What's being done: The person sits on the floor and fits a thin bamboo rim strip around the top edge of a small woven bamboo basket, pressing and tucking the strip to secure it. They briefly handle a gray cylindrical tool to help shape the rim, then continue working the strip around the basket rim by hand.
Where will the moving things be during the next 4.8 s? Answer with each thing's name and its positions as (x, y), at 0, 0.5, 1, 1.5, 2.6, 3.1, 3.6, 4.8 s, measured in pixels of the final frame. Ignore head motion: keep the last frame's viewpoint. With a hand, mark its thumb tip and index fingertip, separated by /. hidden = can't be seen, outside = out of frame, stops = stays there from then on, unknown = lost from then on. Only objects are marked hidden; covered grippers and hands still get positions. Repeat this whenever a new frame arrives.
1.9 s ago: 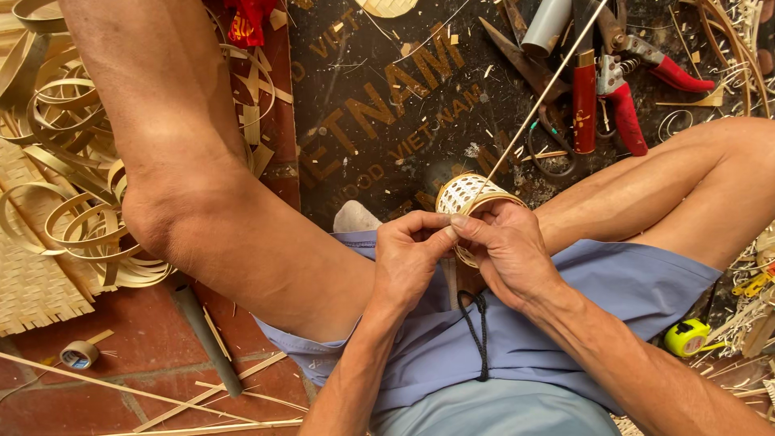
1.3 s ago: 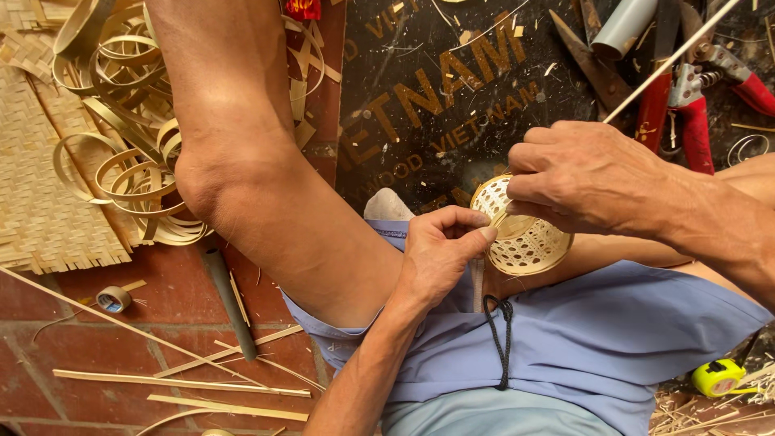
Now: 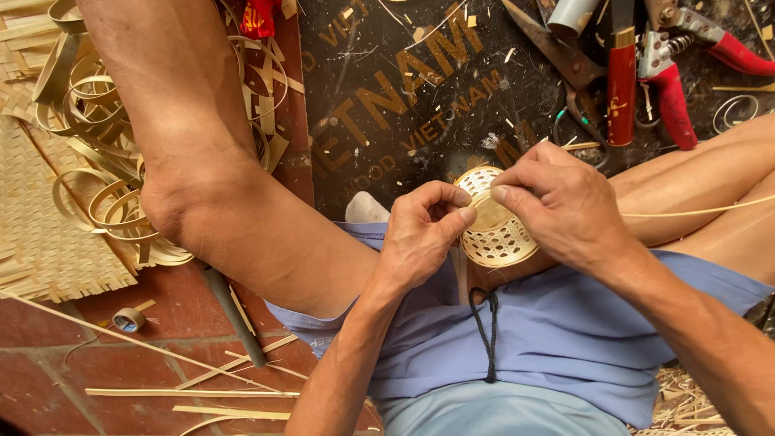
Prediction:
small woven bamboo basket: (494, 220) (491, 221) (492, 225) (490, 227) (510, 201) (515, 204) (519, 219) (498, 199)
thin bamboo rim strip: (666, 214) (651, 118) (661, 174) hidden (578, 113) (563, 99) (570, 78) (529, 88)
left hand: (471, 211)/(469, 207) (461, 221)/(457, 220) (473, 211)/(470, 199) (460, 228)/(460, 223) (481, 233)/(478, 222) (485, 238)/(486, 230) (485, 238)/(485, 228) (463, 184)/(476, 158)
right hand: (500, 197)/(502, 190) (484, 194)/(490, 180) (486, 198)/(496, 190) (491, 200)/(498, 191) (495, 246)/(486, 229) (493, 255)/(491, 242) (527, 198)/(520, 175) (490, 165)/(506, 153)

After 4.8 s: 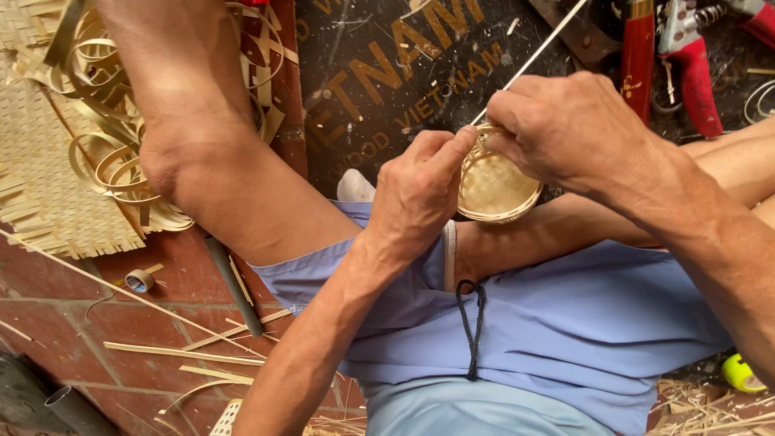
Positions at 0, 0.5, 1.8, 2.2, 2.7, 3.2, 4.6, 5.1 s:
small woven bamboo basket: (496, 177) (487, 201) (491, 207) (491, 208) (495, 212) (491, 211) (512, 167) (512, 167)
thin bamboo rim strip: (539, 51) (564, 79) (701, 120) (685, 198) (683, 211) (678, 221) hidden hidden
left hand: (459, 158)/(473, 129) (448, 178)/(469, 152) (454, 204)/(465, 176) (463, 197)/(460, 188) (474, 195)/(464, 189) (459, 202)/(463, 193) (198, 291)/(191, 288) (244, 376)/(243, 372)
right hand: (491, 139)/(510, 126) (497, 163)/(498, 155) (506, 186)/(535, 179) (506, 187)/(520, 185) (505, 187)/(511, 182) (497, 187)/(500, 179) unknown

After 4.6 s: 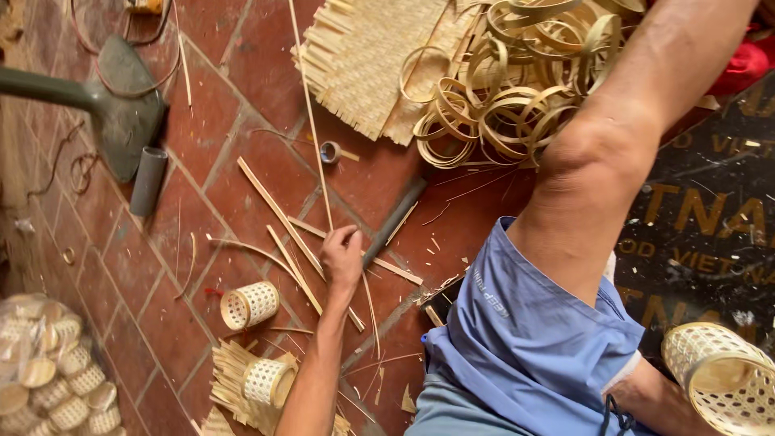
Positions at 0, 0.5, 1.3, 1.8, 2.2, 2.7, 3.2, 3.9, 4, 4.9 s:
left hand: (358, 222)/(355, 215) (303, 301)/(301, 295) outside outside outside outside outside outside outside outside

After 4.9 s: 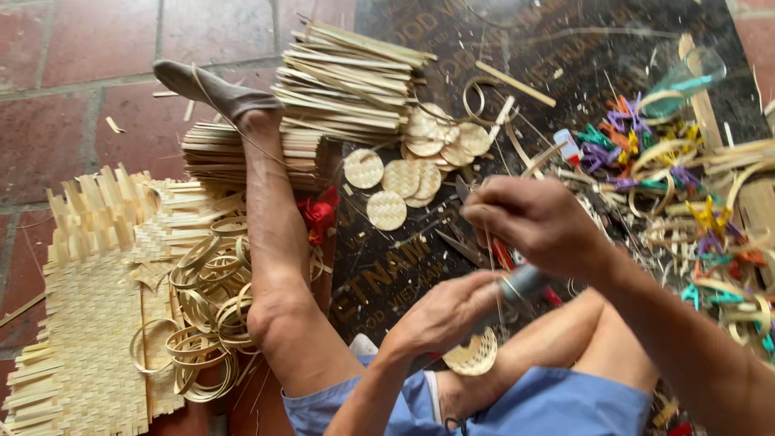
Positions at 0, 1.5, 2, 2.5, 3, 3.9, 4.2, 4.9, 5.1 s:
thin bamboo rim strip: (499, 281) (510, 292) (527, 310) (511, 260) (508, 299) (503, 274) (452, 251) (464, 288) (464, 294)
gray plastic pipe with red band: (482, 305) (488, 307) (503, 324) (484, 303) (434, 322) (477, 303) (430, 297) outside outside
left hand: (495, 292)/(503, 286) (493, 296)/(500, 278) (503, 314)/(522, 286) (495, 282)/(497, 267) (497, 319)/(478, 281) (493, 293)/(487, 274) (430, 261)/(444, 263) (229, 419)/(220, 419) outside
right hand: (481, 223)/(475, 222) (500, 217)/(493, 220) (529, 222)/(511, 213) (587, 262)/(567, 253) (523, 278)/(518, 265) (528, 276)/(538, 243) (532, 267)/(529, 244) (487, 280)/(486, 270) (488, 283)/(486, 278)

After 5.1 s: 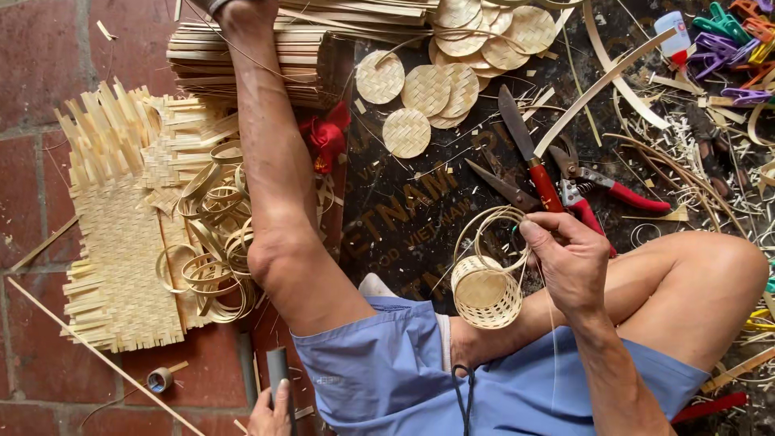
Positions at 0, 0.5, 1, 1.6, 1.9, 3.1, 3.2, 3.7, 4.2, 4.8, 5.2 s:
thin bamboo rim strip: (494, 240) (466, 286) (468, 274) (511, 243) (487, 253) (535, 106) (545, 104) (533, 106) (498, 131) (439, 193) (405, 250)
gray plastic pipe with red band: (281, 394) (295, 401) (321, 416) stops
red-handled pruning shears: (585, 188) (585, 188) (585, 188) (585, 188) (585, 188) (588, 218) (590, 216) (582, 193) (597, 186) (588, 190) (588, 190)
left hand: (287, 372)/(276, 375) (361, 296)/(362, 275) (470, 272)/(480, 271) (419, 246)/(439, 257) (457, 237)/(463, 223) (531, 122)/(525, 118) (542, 127)/(536, 124) (530, 108)/(527, 105) (476, 117)/(493, 121) (387, 174)/(390, 162) (387, 209)/(396, 225)
right hand: (526, 228)/(525, 221) (496, 262)/(492, 264) (489, 254)/(484, 252) (516, 223)/(502, 217) (509, 224)/(494, 218) (589, 236)/(570, 214) (575, 229)/(566, 216) (573, 211)/(581, 194) (567, 191)/(579, 162) (543, 223)/(538, 227) (653, 145)/(686, 113)

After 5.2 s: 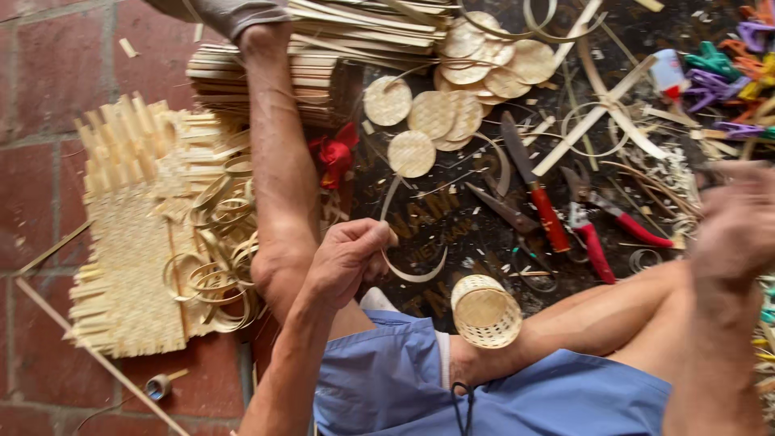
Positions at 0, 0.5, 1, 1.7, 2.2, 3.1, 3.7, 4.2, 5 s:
small woven bamboo basket: (486, 311) (486, 311) (486, 311) (486, 311) (486, 311) (486, 316) (504, 305) stops
thin bamboo rim strip: (409, 269) (470, 219) (461, 333) (509, 359) (548, 376) outside outside outside outside
left hand: (393, 228)/(402, 244) (368, 243)/(382, 191) (384, 243)/(408, 235) (467, 323)/(487, 322) (501, 402)/(523, 420) (466, 352)/(457, 338) (474, 327)/(473, 313) (480, 331)/(477, 316) (482, 334)/(481, 320)
right hand: (653, 176)/(684, 148) (540, 229)/(518, 229) (545, 307)/(541, 328) (585, 341)/(599, 318) (613, 429)/(608, 402) (546, 343)/(538, 322) (484, 350)/(487, 333) (487, 345)/(489, 331) (496, 360)/(503, 340)

